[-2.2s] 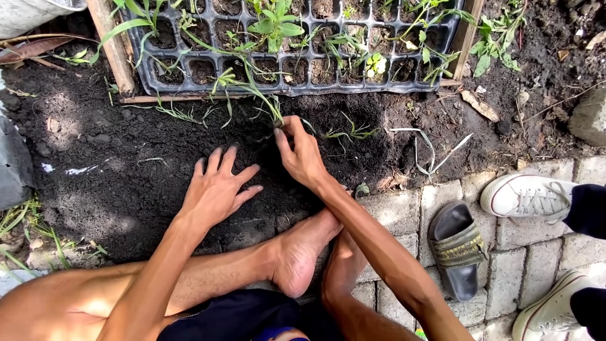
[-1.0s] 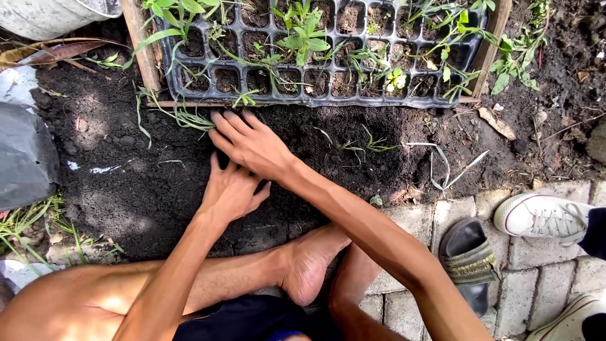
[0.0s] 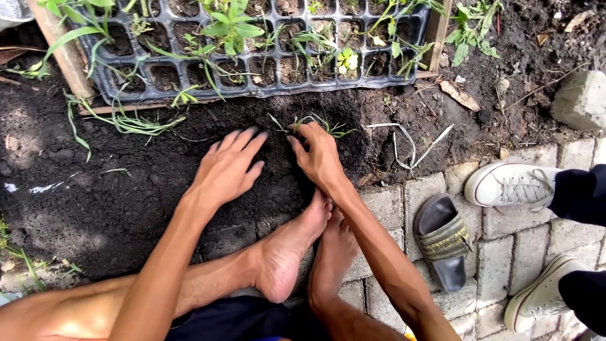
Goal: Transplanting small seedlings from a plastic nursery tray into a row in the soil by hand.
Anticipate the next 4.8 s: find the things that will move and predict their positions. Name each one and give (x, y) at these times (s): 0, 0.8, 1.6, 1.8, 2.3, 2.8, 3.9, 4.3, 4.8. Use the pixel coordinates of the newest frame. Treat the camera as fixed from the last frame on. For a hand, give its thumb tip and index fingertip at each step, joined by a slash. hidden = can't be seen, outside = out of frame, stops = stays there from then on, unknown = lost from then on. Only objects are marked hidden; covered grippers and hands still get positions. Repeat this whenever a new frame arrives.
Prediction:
small thin-leaved seedling: (289, 129) (292, 131) (301, 119) (292, 122) (183, 128) hidden hidden hidden hidden
small forked grass-like seedling: (334, 129) (334, 129) (334, 129) (334, 129) (334, 129) (334, 129) (319, 116) (321, 114) (324, 119)
left hand: (258, 166)/(263, 137) (293, 167)/(288, 153) (248, 175)/(242, 163) (222, 182)/(213, 176) (196, 187)/(192, 174) (210, 185)/(207, 169) (306, 166)/(304, 148) (320, 167)/(321, 143) (262, 168)/(262, 152)
right hand: (290, 139)/(289, 128) (294, 139)/(291, 132) (305, 127)/(302, 119) (298, 128)/(293, 123) (213, 119)/(200, 115) (288, 156)/(288, 147) (323, 132)/(320, 122) (336, 129)/(327, 120) (338, 134)/(331, 125)

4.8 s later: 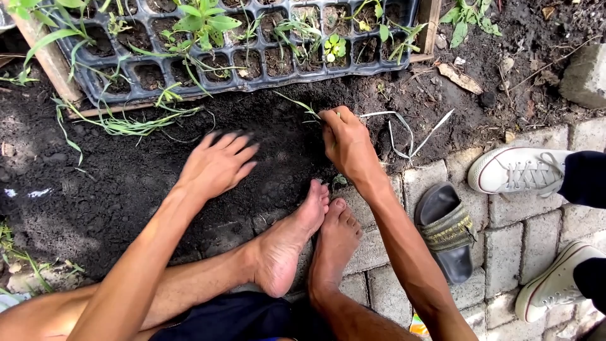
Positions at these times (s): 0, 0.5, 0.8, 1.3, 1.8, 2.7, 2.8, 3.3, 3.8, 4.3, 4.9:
small forked grass-like seedling: (311, 112) (296, 114) (299, 112) (305, 114) (310, 112) (314, 108) (318, 106) (321, 114) (319, 115) (313, 120) (331, 110)
left hand: (254, 165)/(254, 149) (204, 184)/(196, 176) (171, 205)/(166, 188) (173, 218)/(130, 185) (171, 204)/(137, 180) (314, 152)/(301, 119) (323, 149)/(302, 103) (313, 144)/(320, 101) (316, 137)/(320, 115) (318, 137)/(319, 113) (292, 152)/(288, 130)

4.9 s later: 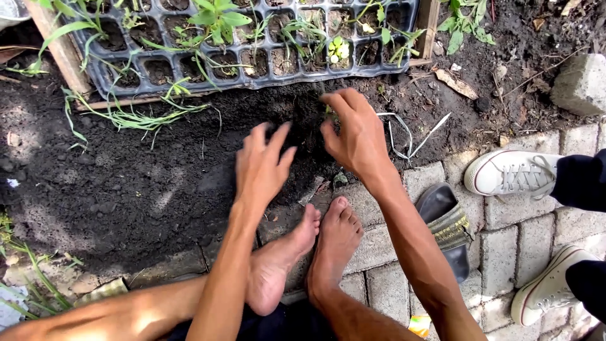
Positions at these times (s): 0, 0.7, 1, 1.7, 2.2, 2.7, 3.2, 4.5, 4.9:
tall long-leaved seedling: (151, 119) (151, 119) (151, 119) (151, 119) (151, 119) (151, 119) (151, 119) (229, 115) (229, 112)
small thin-leaved seedling: hidden (174, 115) (203, 126) (275, 130) (283, 121) (286, 121) (283, 125) (288, 123) (288, 123)
left hand: (294, 149)/(290, 128) (119, 179)/(52, 166) (117, 177)/(78, 166) (224, 165)/(212, 149) (286, 148)/(275, 118) (273, 148)/(269, 111) (284, 159)/(275, 129) (175, 176)/(159, 164) (249, 161)/(236, 134)
right hand: (330, 120)/(321, 103) (204, 125)/(193, 115) (233, 131)/(225, 121) (288, 136)/(285, 131) (288, 138)/(285, 132) (289, 134)/(287, 125) (288, 140)/(286, 126) (262, 142)/(257, 138) (264, 142)/(258, 135)

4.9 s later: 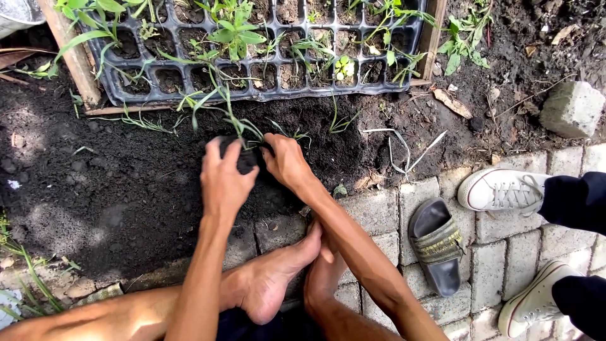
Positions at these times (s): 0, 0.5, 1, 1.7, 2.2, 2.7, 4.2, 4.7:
tall long-leaved seedling: (235, 121) (252, 118) (254, 123) (267, 124) (262, 126) stops
slender blue-green seedling: (145, 123) (145, 123) (145, 123) (145, 123) (145, 123) (131, 122) (195, 142) (184, 150)
left hand: (252, 170)/(242, 143) (249, 172)/(242, 131) (268, 172)/(267, 140) (273, 162)/(267, 145) (222, 234)/(187, 187) (175, 154)/(108, 131) (186, 186)/(181, 165) (158, 166)/(119, 144)
right hand: (268, 152)/(262, 145) (271, 162)/(263, 141) (269, 162)/(259, 145) (286, 161)/(281, 142) (241, 168)/(240, 147) (171, 152)/(152, 126) (202, 162)/(206, 154) (211, 166)/(208, 162)

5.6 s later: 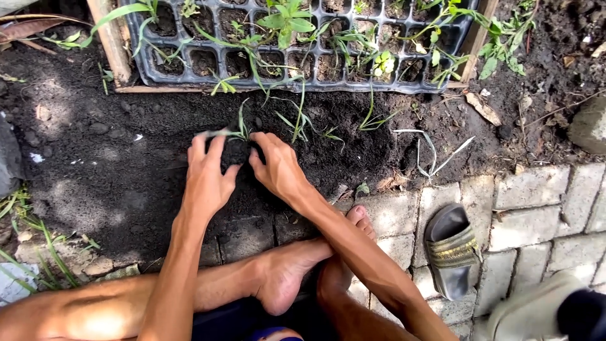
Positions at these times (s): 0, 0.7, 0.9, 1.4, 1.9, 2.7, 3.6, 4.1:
slender blue-green seedling: (239, 132) (246, 131) (246, 134) (242, 138) (242, 136) (197, 115) (218, 149) (239, 136)
left hand: (238, 169)/(229, 131) (251, 169)/(245, 143) (248, 160)/(247, 149) (248, 179)/(248, 157) (257, 182)/(247, 162) (217, 186)/(211, 169) (284, 166)/(288, 153) (220, 146)/(218, 139)
right hand: (254, 153)/(248, 138) (262, 151)/(259, 130) (262, 148)/(259, 130) (262, 147)/(255, 132) (259, 151)/(254, 135) (228, 126)/(213, 115) (297, 142)/(297, 134) (296, 143)/(296, 134)

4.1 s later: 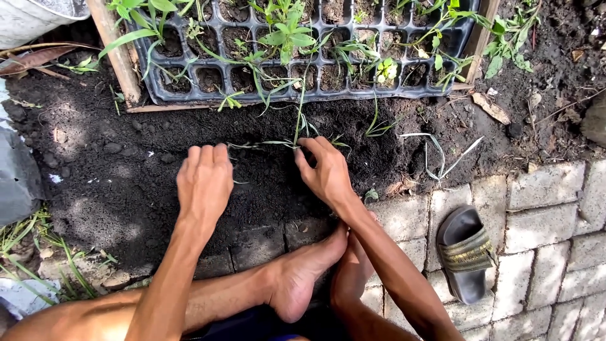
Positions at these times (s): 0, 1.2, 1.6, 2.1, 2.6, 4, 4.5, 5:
tall long-leaved seedling: (299, 123) (297, 127) (300, 122) (159, 134) (172, 126) stops
small thin-leaved seedling: (337, 143) (337, 143) (337, 143) (337, 143) (337, 143) (355, 131) (177, 123) hidden
slender blue-green seedling: (241, 148) (145, 138) stops
left hand: (223, 158)/(221, 152) (291, 184)/(288, 165) (268, 185)/(263, 172) (300, 177)/(303, 156) (244, 186)/(239, 175) (327, 170)/(328, 153) (264, 178)/(253, 168) (273, 186)/(273, 167)
right hand: (297, 152)/(297, 144) (297, 158)/(295, 146) (297, 150)/(295, 141) (204, 152)/(195, 145) (250, 174)/(248, 154) (353, 138)/(348, 127) (193, 122)/(184, 108) (327, 158)/(335, 147)

